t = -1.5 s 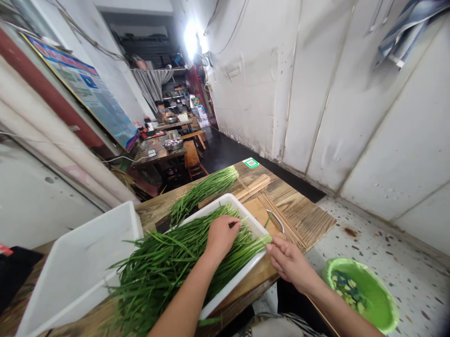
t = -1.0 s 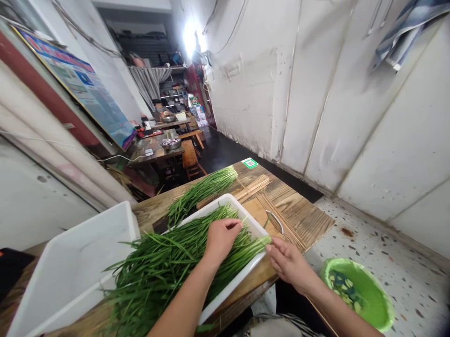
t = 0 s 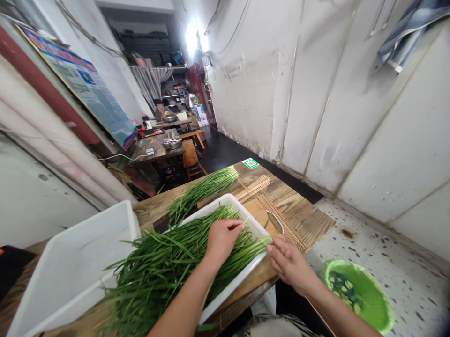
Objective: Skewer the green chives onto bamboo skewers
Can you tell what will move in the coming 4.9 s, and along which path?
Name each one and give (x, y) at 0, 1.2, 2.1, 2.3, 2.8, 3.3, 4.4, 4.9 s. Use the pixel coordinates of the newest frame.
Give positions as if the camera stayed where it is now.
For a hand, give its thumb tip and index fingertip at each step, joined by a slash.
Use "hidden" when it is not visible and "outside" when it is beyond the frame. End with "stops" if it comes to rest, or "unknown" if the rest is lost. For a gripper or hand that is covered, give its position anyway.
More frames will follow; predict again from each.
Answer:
left hand: (242, 225)/(244, 223) (235, 224)/(236, 228) (244, 224)/(247, 223) (244, 225)/(246, 223) (242, 226)/(245, 224) (242, 226)/(244, 224) (243, 227)/(247, 225) (235, 222)/(240, 220)
right hand: (265, 244)/(266, 251) (265, 244)/(262, 248) (266, 244)/(260, 246) (266, 244)/(260, 245) (266, 246)/(263, 251) (266, 246)/(261, 249) (266, 245)/(261, 249) (266, 243)/(259, 243)

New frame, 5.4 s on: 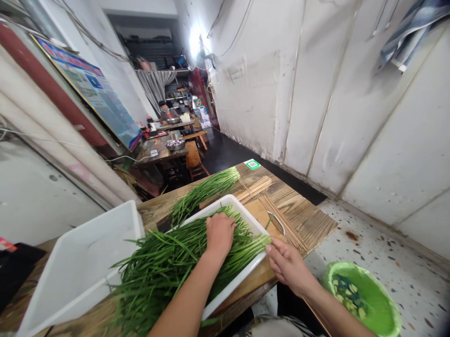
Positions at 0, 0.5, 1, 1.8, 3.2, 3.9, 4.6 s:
left hand: (235, 224)/(236, 226) (240, 227)/(242, 223) (243, 226)/(244, 223) (242, 225)/(244, 224) (232, 220)/(233, 221) (233, 219)/(235, 218) (229, 216)/(232, 214)

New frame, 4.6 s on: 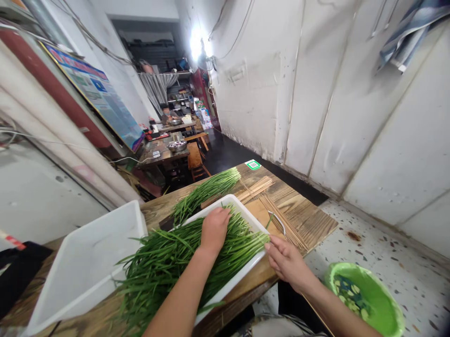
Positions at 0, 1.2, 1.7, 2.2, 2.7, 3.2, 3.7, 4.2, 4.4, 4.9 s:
bamboo skewer: (266, 245) (268, 245) (268, 245) (268, 246) (267, 245) (268, 246) (268, 245) (267, 243) (263, 235) (230, 202)
bunch of green chives: (233, 260) (235, 260) (235, 259) (235, 260) (235, 259) (235, 260) (236, 260) (235, 262) (231, 258) (217, 241)
left hand: (230, 215)/(232, 213) (241, 223)/(244, 222) (243, 224)/(245, 222) (243, 223)/(245, 222) (243, 223)/(245, 222) (242, 224)/(245, 222) (243, 224)/(245, 222) (252, 234)/(257, 235) (248, 232)/(246, 243) (221, 205)/(213, 221)
right hand: (264, 243)/(260, 245) (265, 244)/(261, 246) (264, 244)/(262, 247) (264, 244)/(261, 245) (265, 244)/(260, 244) (264, 244)/(260, 244) (264, 244)/(260, 244) (263, 242)/(257, 242) (260, 239)/(253, 242) (232, 210)/(231, 218)

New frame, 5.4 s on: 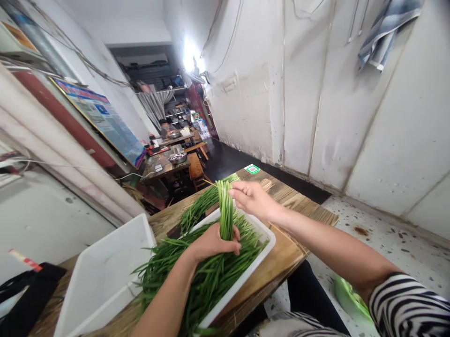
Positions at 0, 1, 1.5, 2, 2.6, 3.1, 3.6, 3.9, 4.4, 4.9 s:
bamboo skewer: (232, 191) (227, 191) (224, 192) (294, 260) (284, 237) (305, 200) (270, 247) (269, 245) (269, 240) (269, 245)
bunch of green chives: (226, 225) (204, 227) (192, 228) (239, 252) (230, 260) (251, 230) (225, 283) (232, 275) (236, 265) (236, 265)
left hand: (241, 247)/(240, 239) (221, 289)/(229, 261) (181, 293)/(198, 268) (240, 244)/(234, 211) (275, 232)/(272, 243) (237, 261)/(236, 265) unknown

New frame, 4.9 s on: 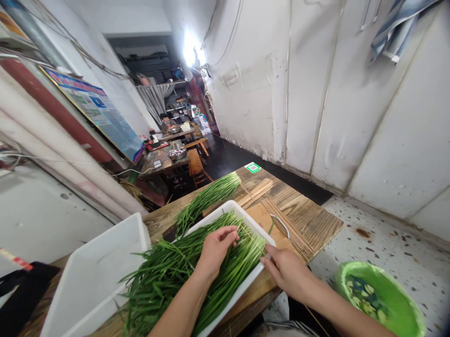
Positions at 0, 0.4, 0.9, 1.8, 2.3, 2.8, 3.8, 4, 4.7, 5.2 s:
bamboo skewer: (269, 256) (271, 259) (285, 283) (285, 283) (285, 283) (285, 283) (267, 256) stops
small chive scrap: hidden hidden (240, 233) (258, 203) (295, 208) (385, 301) hidden hidden hidden hidden
left hand: (238, 231)/(239, 228) (232, 226)/(234, 225) (246, 240)/(245, 243) (244, 240)/(242, 245) (239, 237)/(239, 242) (240, 242)/(239, 242) (238, 234)/(239, 228) (238, 232)/(241, 229) stops
right hand: (263, 257)/(265, 261) (257, 242)/(261, 247) (244, 233)/(239, 238) (258, 201)/(267, 209) (292, 205)/(298, 218) (389, 286)/(392, 288) (267, 260)/(259, 263) (266, 259)/(257, 259) stops

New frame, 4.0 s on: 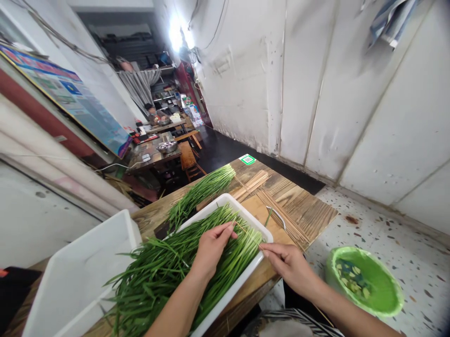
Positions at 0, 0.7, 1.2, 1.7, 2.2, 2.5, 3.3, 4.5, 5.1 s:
left hand: (234, 226)/(236, 222) (235, 223)/(237, 221) (235, 224)/(237, 221) (234, 224)/(237, 221) (235, 224)/(239, 231) (234, 224)/(238, 235) (234, 226)/(236, 243) (232, 225)/(234, 226) (235, 224)/(236, 223)

